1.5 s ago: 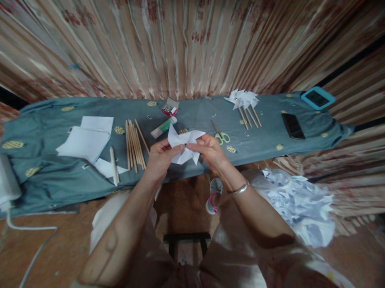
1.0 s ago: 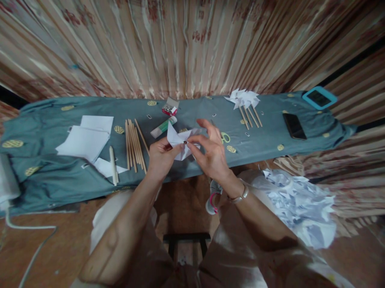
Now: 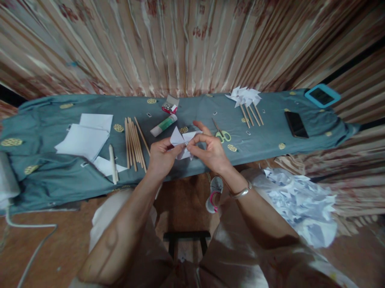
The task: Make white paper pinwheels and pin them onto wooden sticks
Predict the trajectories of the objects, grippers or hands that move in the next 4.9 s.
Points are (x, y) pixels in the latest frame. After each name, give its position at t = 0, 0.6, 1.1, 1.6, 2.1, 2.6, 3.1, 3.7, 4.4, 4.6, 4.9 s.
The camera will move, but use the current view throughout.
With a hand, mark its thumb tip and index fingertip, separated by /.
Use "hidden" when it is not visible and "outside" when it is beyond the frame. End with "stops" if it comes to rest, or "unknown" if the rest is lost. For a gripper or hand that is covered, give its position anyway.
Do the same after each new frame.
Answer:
white paper pinwheel: (183, 142) (177, 136) (180, 134) (186, 135) (187, 136) (187, 136) (177, 130) (172, 131) stops
left hand: (187, 145)/(185, 141) (180, 138)/(176, 135) (183, 136)/(180, 133) (189, 138)/(186, 133) (190, 138)/(186, 134) (190, 139)/(186, 134) (179, 134)/(176, 132) (174, 131)/(169, 132) stops
right hand: (187, 148)/(188, 148) (199, 146)/(198, 147) (186, 148)/(186, 145) (192, 143)/(192, 145) (193, 141)/(193, 144) (192, 141)/(192, 144) (207, 133)/(206, 135) (195, 146)/(193, 148) (191, 146)/(192, 146) (191, 144)/(191, 145) (191, 146)/(189, 147)

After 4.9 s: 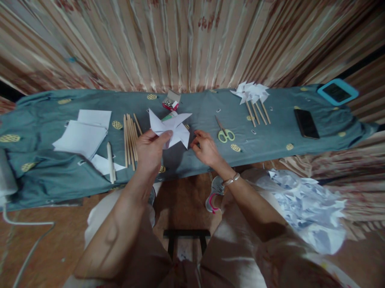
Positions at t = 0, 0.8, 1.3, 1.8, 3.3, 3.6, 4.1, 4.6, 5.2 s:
white paper pinwheel: (171, 129) (175, 130) (177, 131) (185, 136) (186, 140) (187, 140) stops
metal thumbtack: hidden (190, 150) (197, 144) (189, 142) stops
left hand: (174, 131)/(169, 131) (176, 132)/(172, 130) (179, 134)/(176, 130) (191, 139)/(186, 134) (192, 142)/(188, 138) stops
right hand: (192, 145)/(189, 146) (190, 151)/(192, 152) (197, 145)/(197, 146) (189, 145)/(189, 146) (190, 143)/(192, 144) (190, 143)/(192, 144) (189, 141)/(192, 142) (190, 143)/(200, 119) (190, 142)/(197, 120)

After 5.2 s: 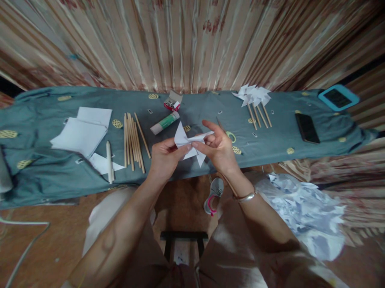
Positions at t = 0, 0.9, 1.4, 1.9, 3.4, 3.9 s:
right hand: (191, 144)/(199, 122) (192, 144)/(199, 128) (190, 143)/(198, 129) (192, 142)/(199, 129) (189, 143)/(196, 131) (187, 142)/(194, 133)

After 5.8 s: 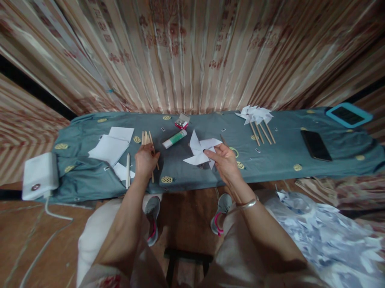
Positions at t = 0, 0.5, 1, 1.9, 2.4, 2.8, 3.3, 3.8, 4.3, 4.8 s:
white paper pinwheel: (203, 150) (205, 152) (191, 182) (186, 178) (185, 175) (184, 175) (184, 176) (184, 175) (185, 170) (185, 169)
wooden stick: (154, 150) (160, 146) (179, 183) (183, 187) (184, 187) (184, 188) (185, 191) (185, 192) (183, 191) (179, 191)
metal thumbtack: (203, 150) (206, 152) hidden hidden hidden hidden hidden hidden (186, 169) (185, 169)
left hand: (158, 153)/(156, 147) (158, 151)/(158, 147) (183, 194)/(182, 193) (184, 197)/(185, 201) (183, 196)/(185, 200) (183, 197)/(185, 200) (183, 199)/(185, 202) (183, 199)/(185, 203) (185, 200)/(186, 202) (187, 199)/(186, 200)
right hand: (204, 151)/(208, 145) (206, 153)/(210, 146) (193, 183)/(196, 174) (192, 179)/(189, 172) (191, 175)/(189, 169) (191, 178)/(186, 169) (191, 179)/(186, 169) (191, 176)/(187, 168) (186, 170)/(189, 166) (185, 170)/(189, 165)

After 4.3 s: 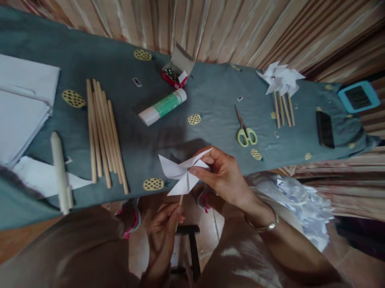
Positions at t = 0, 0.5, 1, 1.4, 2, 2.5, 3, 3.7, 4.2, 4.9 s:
white paper pinwheel: (186, 170) (185, 166) (184, 164) (184, 166) (183, 165) (182, 163) (182, 165) (208, 123) (232, 103) (234, 105)
wooden stick: (181, 201) (184, 205) (186, 212) (187, 213) (187, 214) (187, 211) (186, 216) (196, 202) (206, 163) (207, 161)
metal thumbtack: (188, 169) (186, 166) (185, 162) (184, 163) (184, 162) (184, 160) (183, 161) (211, 125) (231, 103) (233, 105)
left hand: (182, 206)/(182, 205) (187, 212)/(184, 207) (193, 220)/(187, 212) (196, 222)/(188, 214) (194, 223)/(188, 216) (194, 221)/(189, 215) (193, 226)/(187, 214) (212, 213)/(196, 199) (220, 167)/(203, 164) (221, 168)/(205, 163)
right hand: (190, 171)/(193, 164) (186, 168)/(192, 159) (183, 166)/(186, 158) (184, 165)/(192, 162) (184, 164)/(190, 160) (184, 164)/(190, 159) (180, 162)/(186, 159) (268, 98)/(232, 119) (256, 110)/(238, 106) (241, 118)/(233, 110)

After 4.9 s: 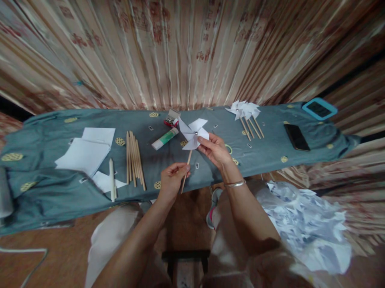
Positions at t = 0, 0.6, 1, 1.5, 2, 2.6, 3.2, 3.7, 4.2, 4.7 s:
white paper pinwheel: (196, 134) (192, 130) (190, 128) (191, 127) (192, 128) (190, 128) (198, 132) (197, 131) (206, 136) (206, 135)
wooden stick: (188, 163) (185, 161) (183, 159) (185, 159) (185, 160) (183, 158) (187, 162) (187, 160) (192, 161) (186, 155)
metal thumbtack: (196, 134) (192, 130) (190, 128) (191, 127) (193, 128) (190, 128) (198, 132) (196, 131) (206, 136) (205, 136)
left hand: (194, 165)/(189, 166) (190, 162)/(186, 164) (189, 160)/(185, 161) (190, 161)/(185, 161) (191, 161)/(186, 162) (189, 160)/(183, 161) (194, 163)/(188, 164) (193, 162)/(187, 163) (197, 165)/(191, 167) (189, 161)/(185, 163)
right hand: (197, 139)/(199, 135) (204, 133)/(205, 136) (202, 138)/(203, 140) (198, 139)/(199, 146) (195, 141)/(197, 149) (205, 137)/(203, 145) (208, 139)/(210, 140) (203, 141)/(205, 145) (204, 137)/(205, 136) (205, 136)/(204, 135)

